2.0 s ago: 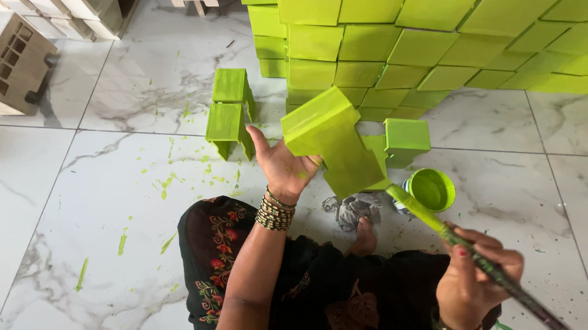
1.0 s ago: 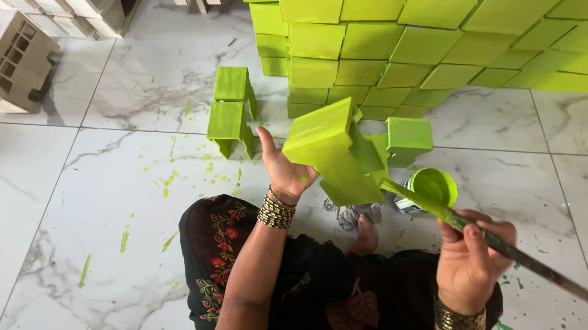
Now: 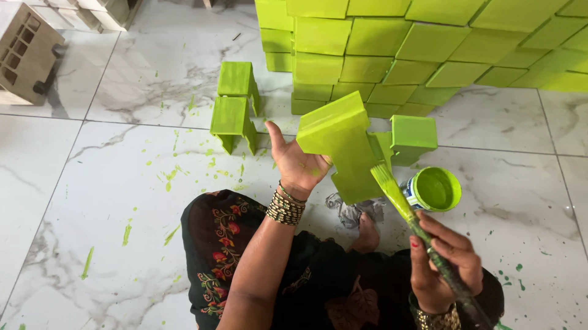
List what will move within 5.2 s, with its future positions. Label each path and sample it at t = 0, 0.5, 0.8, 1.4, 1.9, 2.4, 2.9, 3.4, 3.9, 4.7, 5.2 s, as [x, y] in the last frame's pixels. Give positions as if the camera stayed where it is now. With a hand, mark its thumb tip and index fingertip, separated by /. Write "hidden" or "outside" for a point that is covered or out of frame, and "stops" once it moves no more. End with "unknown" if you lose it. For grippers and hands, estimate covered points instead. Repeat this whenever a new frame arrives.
lime green wooden toy cabin piece: [340, 142] [340, 143] [354, 149] [342, 134] [334, 126] [329, 134] [333, 136] [349, 144] [353, 155] [342, 154] [340, 159]
long-handled paintbrush: [432, 249] [455, 250] [426, 234] [405, 248] [389, 251] [413, 240] [412, 238] [468, 189] [487, 182] [457, 151] [471, 155]
left hand: [264, 125]/[325, 115] [264, 123]/[325, 115] [278, 126]/[344, 122] [285, 127]/[349, 112] [264, 137]/[329, 111] [269, 146]/[323, 122] [272, 148]/[331, 123] [282, 134]/[345, 134] [283, 139]/[347, 143] [279, 132]/[338, 142] [275, 140]/[335, 147]
right hand: [418, 236]/[438, 241] [445, 243]/[469, 251] [408, 219]/[435, 224] [385, 233]/[407, 239] [369, 235]/[386, 238] [394, 221]/[412, 226] [398, 231]/[420, 232] [450, 188]/[487, 179] [476, 181]/[512, 188] [442, 153]/[470, 146] [467, 157]/[499, 154]

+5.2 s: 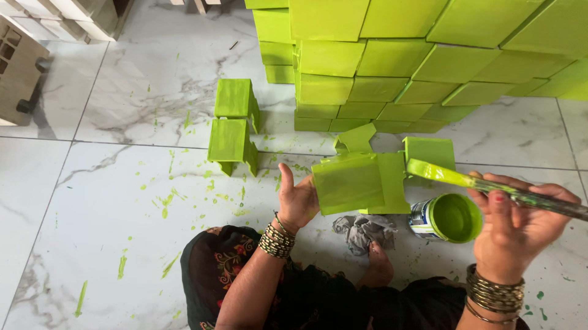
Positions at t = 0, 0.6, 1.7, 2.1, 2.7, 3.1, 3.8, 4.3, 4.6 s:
lime green wooden toy cabin piece: [348, 183] [340, 191] [335, 195] [328, 192] [325, 190] [324, 191] [314, 184] [318, 186] [311, 180]
long-handled paintbrush: [498, 190] [495, 192] [485, 201] [481, 210] [478, 236] [482, 238] [482, 201] stops
left hand: [278, 164]/[342, 168] [271, 162]/[334, 167] [276, 162]/[337, 173] [268, 162]/[329, 170] [267, 162]/[325, 166] [265, 161]/[325, 163] [256, 159]/[313, 158] [260, 161]/[317, 159] [252, 160]/[308, 154]
right hand: [493, 192]/[530, 190] [491, 195]/[525, 189] [472, 202]/[500, 198] [463, 210]/[495, 203] [434, 225]/[455, 225] [439, 231]/[455, 229] [454, 200]/[476, 197] [454, 194]/[475, 191] [449, 190]/[469, 188]

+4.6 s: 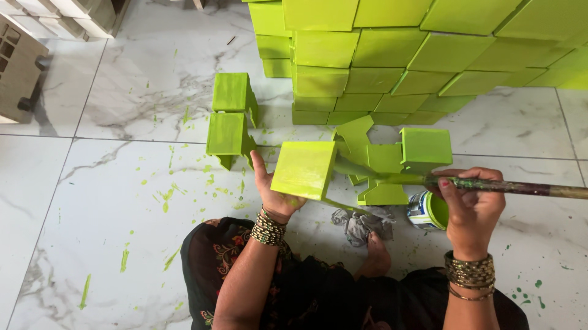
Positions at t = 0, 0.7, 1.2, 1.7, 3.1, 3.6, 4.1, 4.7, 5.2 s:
lime green wooden toy cabin piece: [309, 172] [307, 164] [314, 162] [311, 157] [323, 152] [317, 153] [309, 153] [318, 157] [317, 158]
long-handled paintbrush: [478, 185] [469, 212] [476, 219] [478, 247] [439, 287] [389, 287] [379, 279] [377, 286] [384, 273]
left hand: [250, 153]/[305, 147] [244, 152]/[295, 143] [249, 152]/[295, 141] [240, 154]/[279, 139] [248, 154]/[288, 134] [248, 164]/[291, 132] [251, 178]/[297, 146] [258, 181]/[306, 154] [259, 181]/[308, 154]
right hand: [446, 179]/[465, 178] [440, 207]/[461, 199] [458, 210]/[478, 210] [435, 219]/[460, 221] [414, 260]/[427, 264] [371, 264]/[383, 273] [356, 252]/[370, 259] [350, 256]/[359, 259] [362, 248]/[375, 255]

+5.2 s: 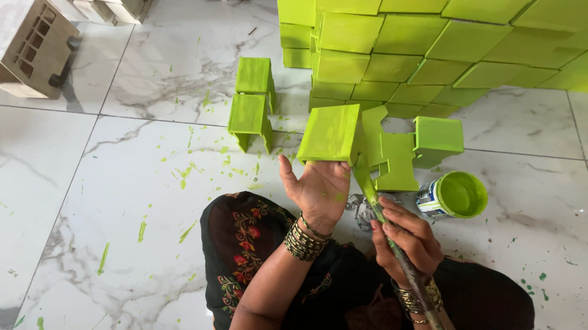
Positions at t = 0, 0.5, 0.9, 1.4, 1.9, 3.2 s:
lime green wooden toy cabin piece: [334, 138] [335, 139] [328, 140] [335, 126] [335, 114] [360, 128]
long-handled paintbrush: [395, 246] [400, 248] [398, 245] [401, 245] [402, 254] [425, 252]
left hand: [278, 157]/[326, 134] [279, 153]/[326, 133] [271, 149]/[324, 130] [269, 145]/[330, 120] [264, 139]/[325, 112] [282, 133]/[354, 113]
right hand: [374, 223]/[387, 229] [379, 224]/[390, 229] [373, 220]/[384, 225] [372, 215]/[386, 220] [378, 230]/[389, 234] [395, 216]/[412, 223]

